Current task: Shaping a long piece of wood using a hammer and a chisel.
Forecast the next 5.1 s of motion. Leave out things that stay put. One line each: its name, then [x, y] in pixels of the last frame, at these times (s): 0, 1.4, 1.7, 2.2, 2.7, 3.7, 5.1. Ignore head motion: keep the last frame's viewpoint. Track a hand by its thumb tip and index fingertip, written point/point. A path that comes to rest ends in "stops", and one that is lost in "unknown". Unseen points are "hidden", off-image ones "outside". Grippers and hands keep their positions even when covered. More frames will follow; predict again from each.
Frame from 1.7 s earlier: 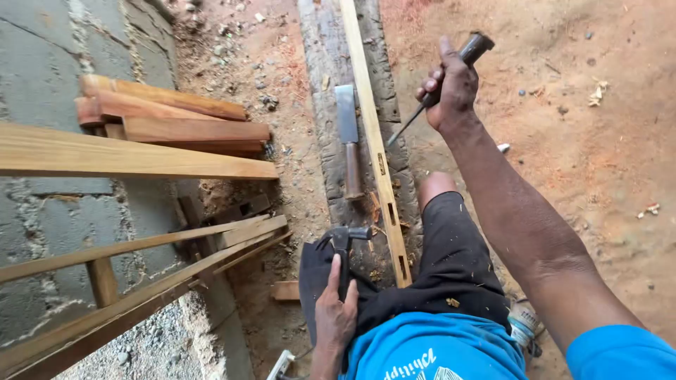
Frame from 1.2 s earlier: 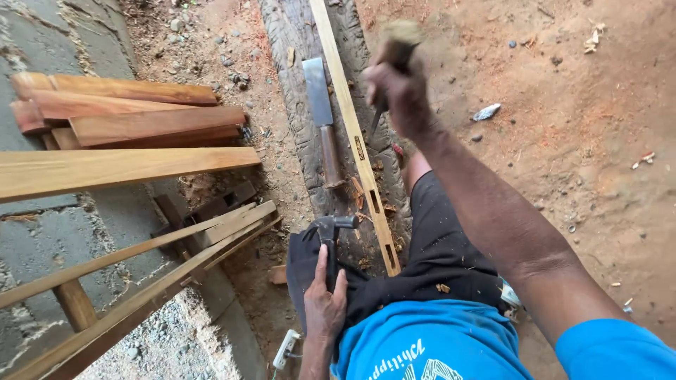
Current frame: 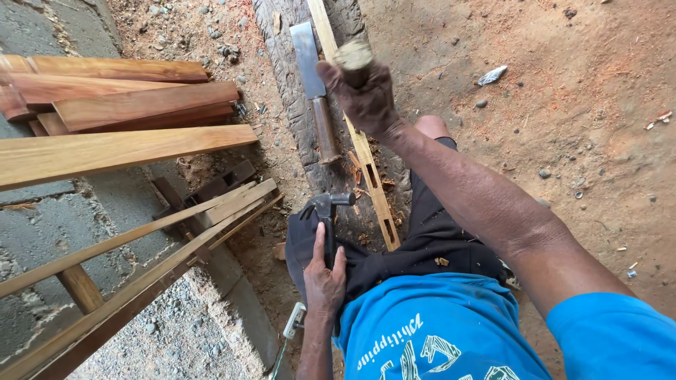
black claw hammer: [327, 232] [273, 215] [290, 232] [287, 219] [328, 141] [296, 221] [305, 227]
narrow chisel with mushroomed handle: [356, 82] [343, 111] [391, 95] [383, 109] [351, 129] [361, 42] [393, 55]
left hand: [341, 250]/[319, 223] [300, 231]/[241, 193] [315, 238]/[264, 209] [310, 238]/[267, 206] [335, 174]/[327, 127] [321, 241]/[278, 211] [327, 242]/[289, 211]
right hand: [325, 73]/[330, 81] [317, 61]/[322, 63] [374, 61]/[381, 68] [360, 95]/[366, 103] [332, 135]/[334, 123] [330, 23]/[337, 21] [384, 13]/[390, 28]

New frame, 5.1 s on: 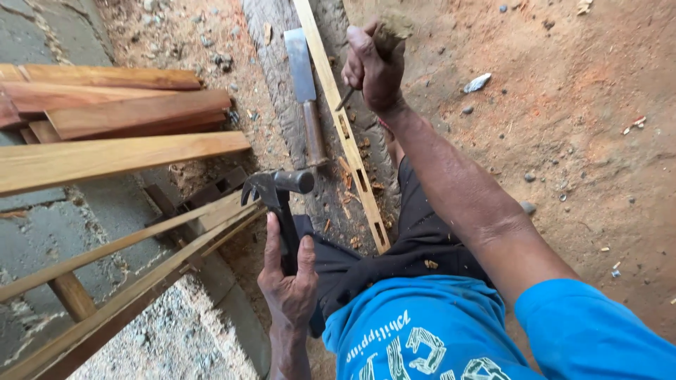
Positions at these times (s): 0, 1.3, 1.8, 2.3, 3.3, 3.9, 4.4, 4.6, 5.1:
black claw hammer: [287, 232] [289, 233] [287, 231] [275, 227] [265, 206] [271, 204] [279, 202] [283, 195] [329, 128]
narrow chisel with mushroomed handle: [365, 69] [363, 66] [344, 77] [333, 99] [353, 153] [382, 74] [382, 81] [376, 90] [355, 111]
left hand: [309, 245]/[272, 217] [311, 244]/[274, 215] [308, 244]/[272, 216] [299, 236]/[255, 206] [287, 212]/[237, 188] [296, 218]/[246, 191] [303, 215]/[257, 187] [308, 210]/[261, 177] [336, 156]/[326, 116]
right hand: [354, 31]/[362, 44] [346, 35]/[348, 58] [312, 65]/[315, 67] [301, 82]/[305, 93] [323, 149]/[335, 152] [378, 35]/[385, 56] [367, 55]/[373, 64] [354, 69]/[360, 82] [325, 109]/[326, 101]

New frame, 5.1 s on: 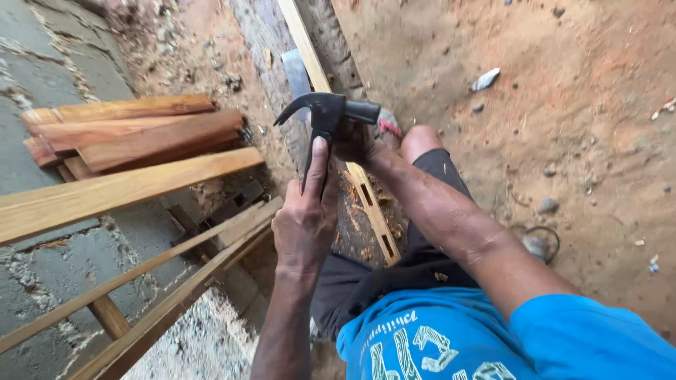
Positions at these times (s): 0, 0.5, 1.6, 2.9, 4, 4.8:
black claw hammer: [317, 158] [308, 177] [294, 308] [336, 256] [318, 291] [337, 256]
narrow chisel with mushroomed handle: [349, 132] [343, 146] [356, 217] [364, 204] [353, 198] [365, 197]
left hand: [327, 183]/[312, 149] [328, 195]/[312, 158] [313, 300]/[308, 309] [362, 259]/[331, 259] [341, 294]/[325, 283] [366, 259]/[336, 262]
right hand: [319, 133]/[319, 125] [323, 160]/[315, 143] [334, 250]/[356, 234] [345, 231]/[354, 215] [337, 238]/[345, 225] [343, 225]/[354, 214]

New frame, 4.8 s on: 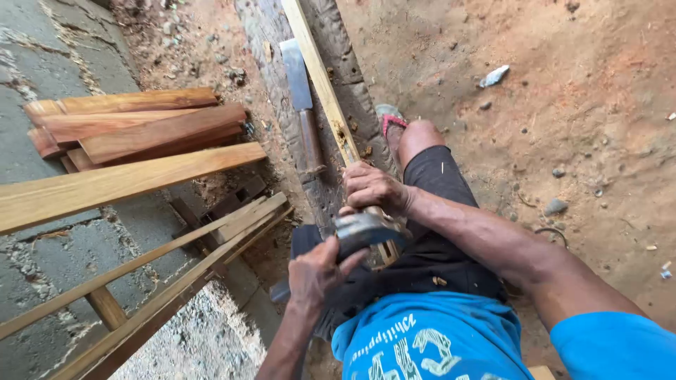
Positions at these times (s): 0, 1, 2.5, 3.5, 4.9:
black claw hammer: [336, 251] [326, 265] [304, 264] [251, 96] [253, 92]
narrow chisel with mushroomed handle: [365, 192] [344, 140] [314, 76] [310, 82] [318, 97]
left hand: [365, 255]/[334, 257] [355, 267]/[321, 264] [319, 264]/[288, 238] [266, 96]/[251, 57] [273, 99]/[270, 62]
right hand: [343, 219]/[354, 209] [310, 151]/[327, 153] [278, 67]/[292, 68] [282, 77]/[291, 80] [289, 86]/[297, 81]

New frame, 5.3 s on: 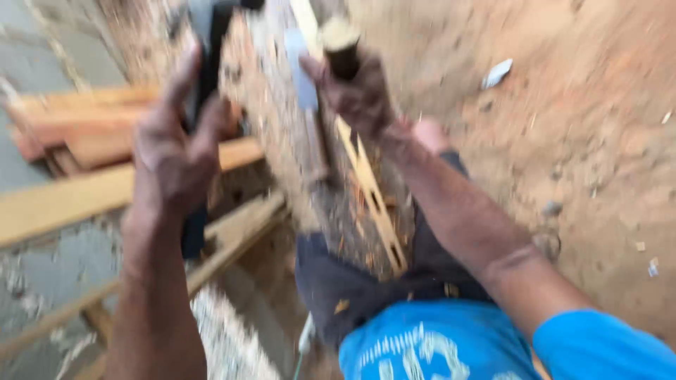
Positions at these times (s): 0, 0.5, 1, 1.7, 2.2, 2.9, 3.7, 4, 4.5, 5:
black claw hammer: [205, 90] [199, 94] [266, 71] [252, 45] [250, 48] [209, 145] [244, 96] [235, 78] [267, 99] [264, 90]
narrow chisel with mushroomed handle: [346, 76] [317, 78] [321, 70] [323, 69] [323, 76] [336, 78] [308, 75] [311, 72] [321, 90] [317, 76]
left hand: [217, 81]/[191, 18] [222, 95]/[187, 39] [283, 67]/[276, 13] [274, 41]/[269, 3] [275, 69]/[274, 37] [232, 148]/[194, 94] [269, 91]/[256, 50] [268, 74]/[263, 34] [280, 83]/[277, 47] [278, 82]/[273, 45]
right hand: [316, 66]/[327, 76] [283, 58]/[287, 62] [293, 60]/[300, 59] [303, 64]/[309, 73] [301, 72]/[301, 68] [303, 65]/[310, 76] [282, 70]/[292, 77] [288, 68]/[297, 69] [300, 85]/[307, 85] [296, 78]/[302, 77]

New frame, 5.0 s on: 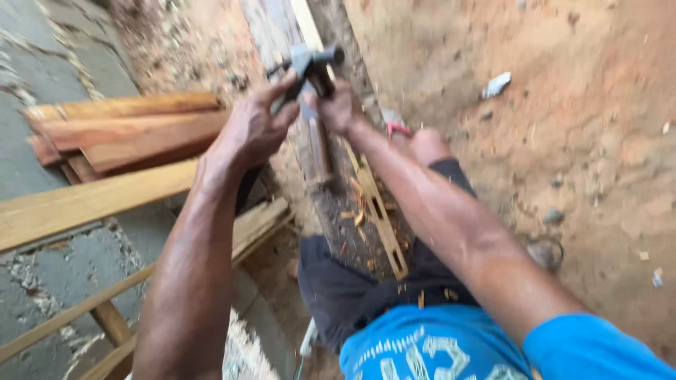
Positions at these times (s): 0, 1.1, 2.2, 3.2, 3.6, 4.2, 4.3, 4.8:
black claw hammer: [278, 106] [317, 317] [368, 293] [350, 275] [368, 304] [332, 263] [335, 269] [354, 299]
narrow chisel with mushroomed handle: [327, 95] [366, 221] [374, 200] [381, 213] [383, 215] [375, 213] [372, 211] [332, 122]
left hand: [292, 98]/[288, 64] [335, 317]/[328, 322] [395, 313]/[361, 302] [381, 277]/[349, 276] [385, 317]/[357, 298] [359, 269]/[329, 261] [363, 270]/[332, 271] [369, 311]/[348, 288]
right hand: [307, 97]/[313, 96] [349, 265]/[368, 244] [356, 229]/[374, 222] [372, 242]/[380, 235] [368, 239]/[376, 230] [363, 243]/[376, 229] [356, 230]/[370, 220] [311, 118]/[304, 95]

